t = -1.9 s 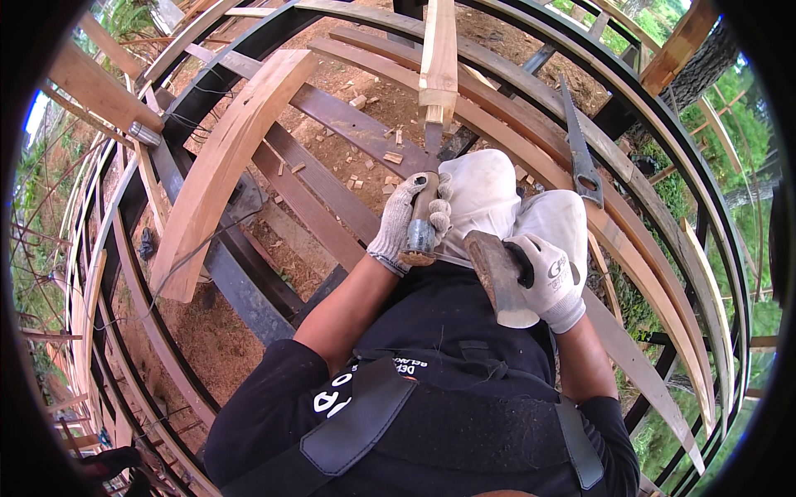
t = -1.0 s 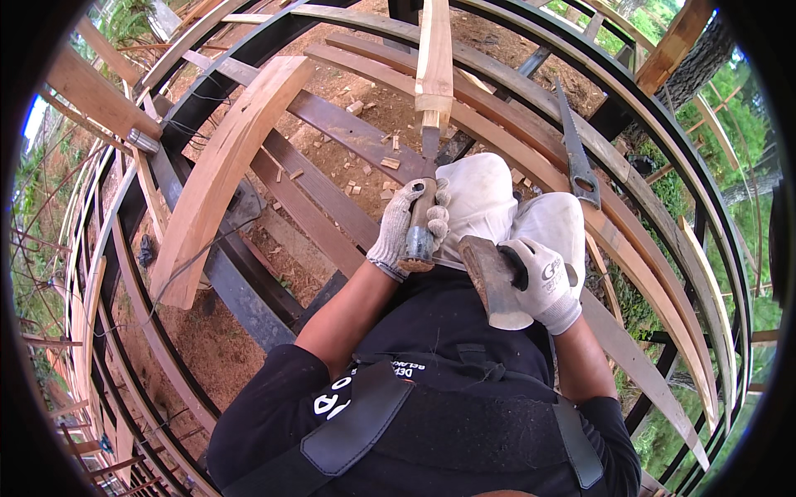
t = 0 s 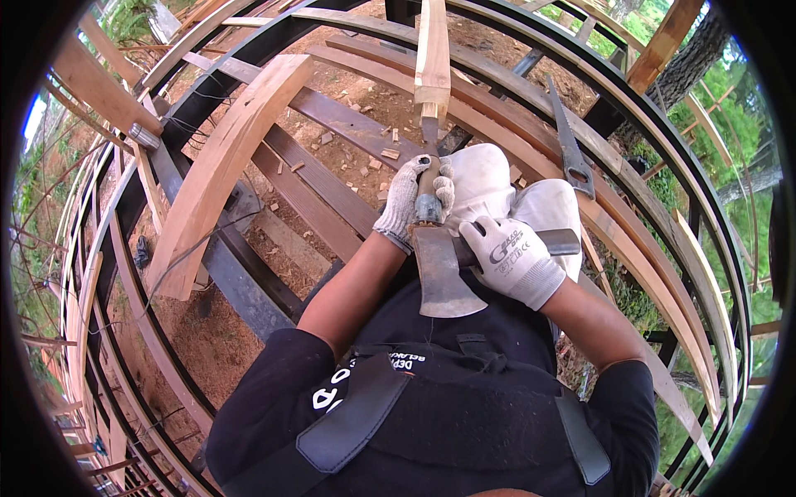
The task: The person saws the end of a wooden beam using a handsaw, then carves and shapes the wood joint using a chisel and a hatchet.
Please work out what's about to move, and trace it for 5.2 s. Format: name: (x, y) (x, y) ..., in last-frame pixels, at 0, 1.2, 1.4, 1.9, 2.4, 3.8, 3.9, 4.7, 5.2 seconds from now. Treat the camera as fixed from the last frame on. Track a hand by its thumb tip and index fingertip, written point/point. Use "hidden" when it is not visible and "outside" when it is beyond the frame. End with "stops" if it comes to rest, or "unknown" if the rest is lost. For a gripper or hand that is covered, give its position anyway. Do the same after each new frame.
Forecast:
wooden-handled chisel: (429, 179) (429, 157) (434, 152) (445, 181) (445, 158) (442, 159) (442, 163) (441, 153) (439, 168)
hatchet with dark handle: (463, 258) (469, 282) (481, 224) (528, 240) (523, 251) (486, 245) (491, 264) (479, 232) (529, 223)
left hand: (428, 159)/(447, 164) (428, 138)/(448, 145) (438, 131)/(451, 141) (444, 156)/(461, 165) (441, 135)/(458, 144) (438, 140)/(455, 146) (437, 140)/(454, 146) (437, 135)/(455, 140) (436, 138)/(459, 146)
right hand: (474, 268)/(467, 232) (474, 268)/(468, 241) (482, 230)/(487, 204) (523, 248)/(524, 218) (512, 256)/(504, 214) (495, 252)/(483, 223) (495, 255)/(483, 228) (481, 238)/(478, 216) (511, 229)/(522, 200)

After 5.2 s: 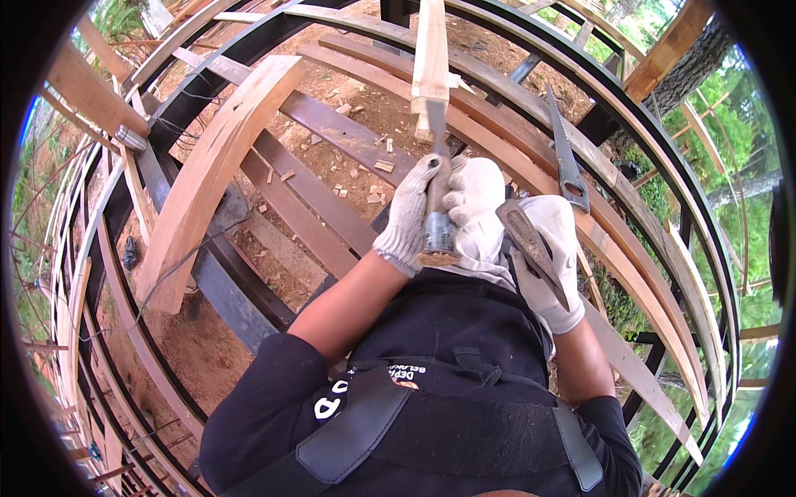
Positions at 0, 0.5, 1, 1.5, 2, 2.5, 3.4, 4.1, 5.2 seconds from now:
wooden-handled chisel: (438, 189) (432, 185) (433, 182) (428, 176) (431, 165) (425, 171) (430, 173) (349, 152) (302, 73)
hatchet with dark handle: (529, 251) (515, 274) (496, 301) (501, 291) (479, 251) (469, 258) (487, 270) (532, 196) (536, 197)
left hand: (436, 158)/(460, 166) (426, 161)/(453, 166) (425, 157)/(453, 161) (418, 156)/(445, 159) (424, 147)/(442, 154) (416, 153)/(443, 153) (425, 152)/(448, 156) (329, 141)/(356, 118) (339, 81)/(322, 71)
right hand: (510, 255)/(523, 229) (502, 273)/(500, 238) (492, 287)/(487, 251) (500, 292)/(484, 251) (488, 259)/(477, 225) (477, 266)/(471, 238) (489, 268)/(483, 239) (517, 212)/(514, 201) (527, 208)/(520, 208)

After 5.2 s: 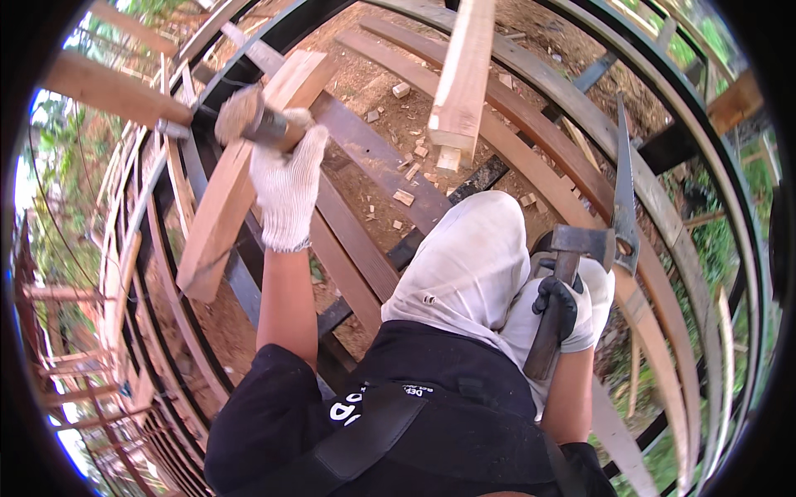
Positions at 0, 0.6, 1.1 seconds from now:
wooden-handled chisel: (276, 128) (307, 77) (425, 58)
left hand: (321, 131)/(302, 117) (342, 80)/(338, 71) (462, 68)/(411, 46)

